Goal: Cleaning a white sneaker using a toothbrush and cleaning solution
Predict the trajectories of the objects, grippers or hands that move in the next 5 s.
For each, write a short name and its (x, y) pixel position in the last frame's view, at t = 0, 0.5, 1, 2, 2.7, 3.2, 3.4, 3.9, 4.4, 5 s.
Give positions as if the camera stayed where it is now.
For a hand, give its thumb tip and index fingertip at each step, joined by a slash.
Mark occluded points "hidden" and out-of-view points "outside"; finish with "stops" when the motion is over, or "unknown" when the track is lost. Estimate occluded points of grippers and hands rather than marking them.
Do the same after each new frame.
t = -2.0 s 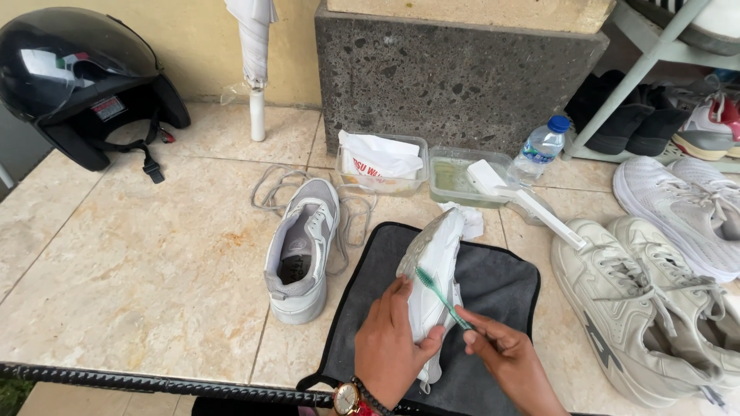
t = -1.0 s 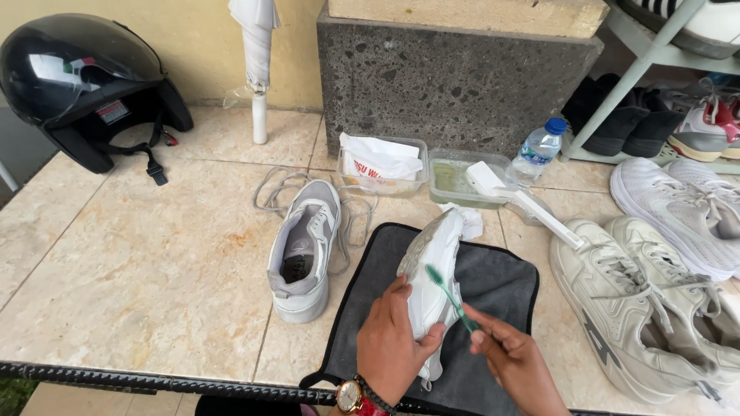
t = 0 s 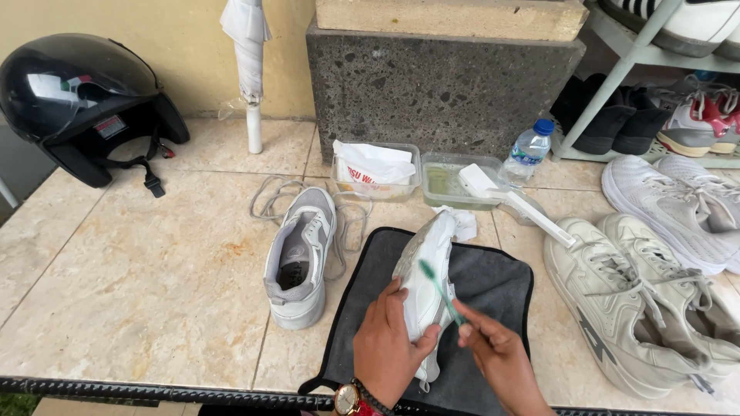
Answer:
green toothbrush: (446, 297) (451, 288) (450, 292) (442, 312) (445, 295) (454, 284) (446, 309) (444, 316) (440, 317) (449, 288)
left hand: (436, 323)/(405, 301) (434, 324)/(406, 302) (434, 326)/(402, 291) (433, 325)/(406, 269) stops
right hand: (464, 326)/(457, 301) (468, 317)/(461, 293) (467, 317)/(458, 293) (469, 335)/(453, 313) (463, 317)/(453, 297) (475, 310)/(464, 288) (471, 332)/(456, 311) (473, 338)/(457, 316) (470, 345)/(453, 320) (477, 313)/(461, 292)

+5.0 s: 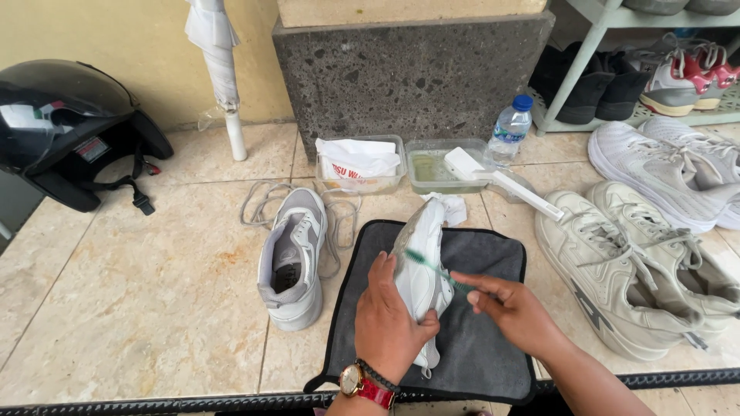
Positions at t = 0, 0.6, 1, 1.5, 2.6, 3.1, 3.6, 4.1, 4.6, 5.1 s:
green toothbrush: (442, 273) (436, 288) (441, 274) (435, 297) (444, 293) (445, 286) (440, 290) (439, 288) (436, 269) (436, 253)
left hand: (427, 312)/(392, 259) (428, 310)/(391, 258) (428, 310)/(392, 258) (435, 312)/(388, 251) (447, 311)/(392, 245) (446, 311)/(393, 243) (441, 310)/(398, 243) (412, 292)/(402, 250) stops
right hand: (470, 294)/(454, 275) (468, 308)/(448, 288) (468, 298)/(452, 276) (466, 316)/(446, 295) (474, 312)/(454, 295) (473, 319)/(456, 290) (464, 326)/(451, 295) (464, 322)/(449, 291) (456, 302)/(444, 273) (455, 283)/(444, 258)

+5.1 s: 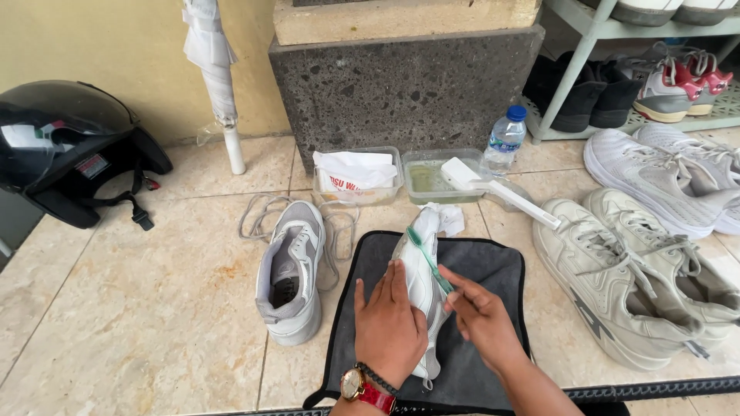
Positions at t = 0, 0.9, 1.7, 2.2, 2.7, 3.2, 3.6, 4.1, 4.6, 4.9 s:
green toothbrush: (434, 263) (435, 292) (433, 262) (436, 264) (440, 277) (445, 273) (442, 248) (435, 231) (442, 239) (441, 262)
right hand: (453, 293)/(441, 268) (458, 324)/(443, 297) (454, 288)/(442, 265) (457, 293)/(445, 269) (459, 307)/(450, 282) (460, 304)/(452, 278) (460, 279)/(450, 252) (452, 253)/(441, 232) (457, 264)/(450, 241) (455, 297)/(449, 269)

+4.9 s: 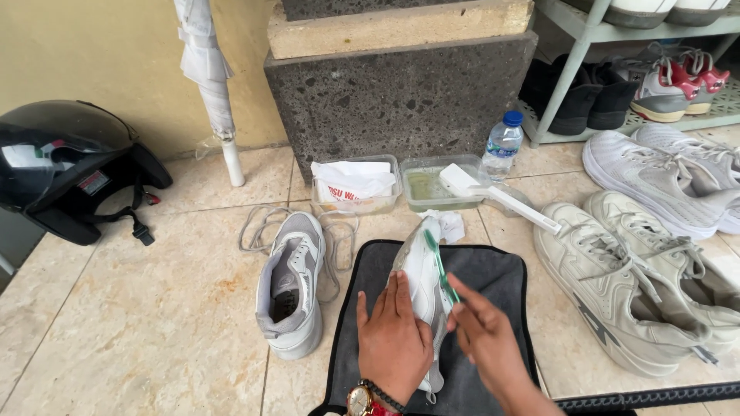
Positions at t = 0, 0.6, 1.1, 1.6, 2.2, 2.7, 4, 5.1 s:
white and gray sneaker: (422, 300) (422, 301) (423, 301) (423, 299) (405, 305) (408, 307) (404, 313) (403, 310)
green toothbrush: (442, 270) (446, 275) (457, 258) (484, 245) (467, 275) (462, 288) (440, 212) (436, 233)
left hand: (417, 317)/(401, 274) (417, 317)/(401, 274) (417, 318)/(403, 275) (449, 345)/(398, 272) (423, 343)/(376, 276) (426, 346)/(382, 278) (423, 349)/(383, 281) (422, 352)/(385, 282)
right hand: (457, 306)/(450, 277) (459, 306)/(455, 278) (471, 286)/(464, 261) (491, 270)/(486, 262) (477, 296)/(478, 292) (481, 302)/(482, 299) (418, 221)/(420, 219) (420, 222)/(421, 226)

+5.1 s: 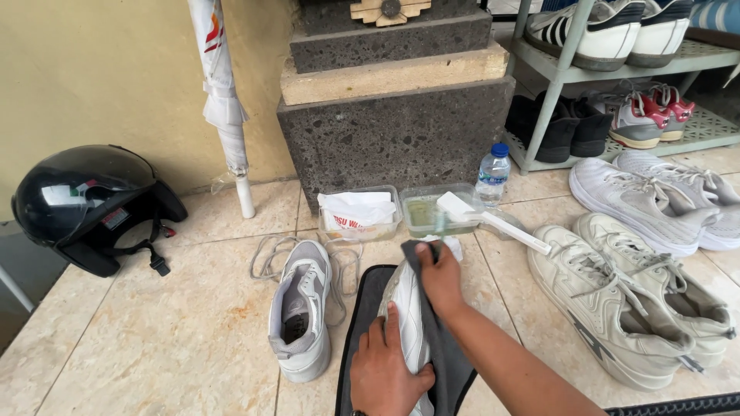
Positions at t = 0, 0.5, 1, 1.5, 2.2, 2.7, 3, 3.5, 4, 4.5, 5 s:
green toothbrush: (437, 257) (427, 242) (427, 253) (430, 248) (443, 247) (443, 250) (444, 249) (442, 250) (442, 249) (441, 251) (439, 268)
right hand: (421, 246)/(422, 250) (401, 245)/(406, 257) (416, 254)/(412, 263) (418, 248)/(420, 260) (427, 247)/(425, 263) (429, 250)/(425, 249) (426, 251)/(425, 246) (427, 257)/(429, 257) (429, 254)/(433, 256) (431, 254)/(428, 243) (428, 272)/(424, 263)

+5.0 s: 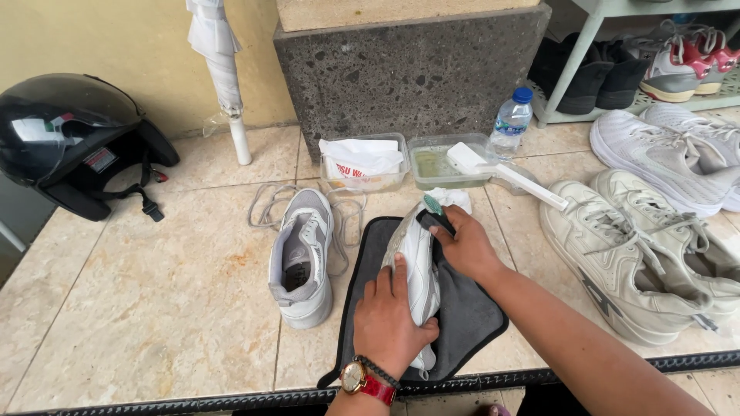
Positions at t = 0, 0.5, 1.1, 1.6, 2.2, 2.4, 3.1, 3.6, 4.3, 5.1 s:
green toothbrush: (445, 222) (443, 239) (440, 206) (443, 219) (462, 216) (440, 211) (443, 229) (437, 227) (439, 221) (429, 224)
right hand: (433, 225)/(429, 216) (430, 247)/(428, 246) (428, 208)/(430, 216) (429, 224)/(430, 216) (441, 201)/(447, 192) (423, 214)/(426, 218) (426, 234)/(425, 222) (418, 235)/(423, 227) (422, 230)/(425, 219) (415, 235)/(419, 233)

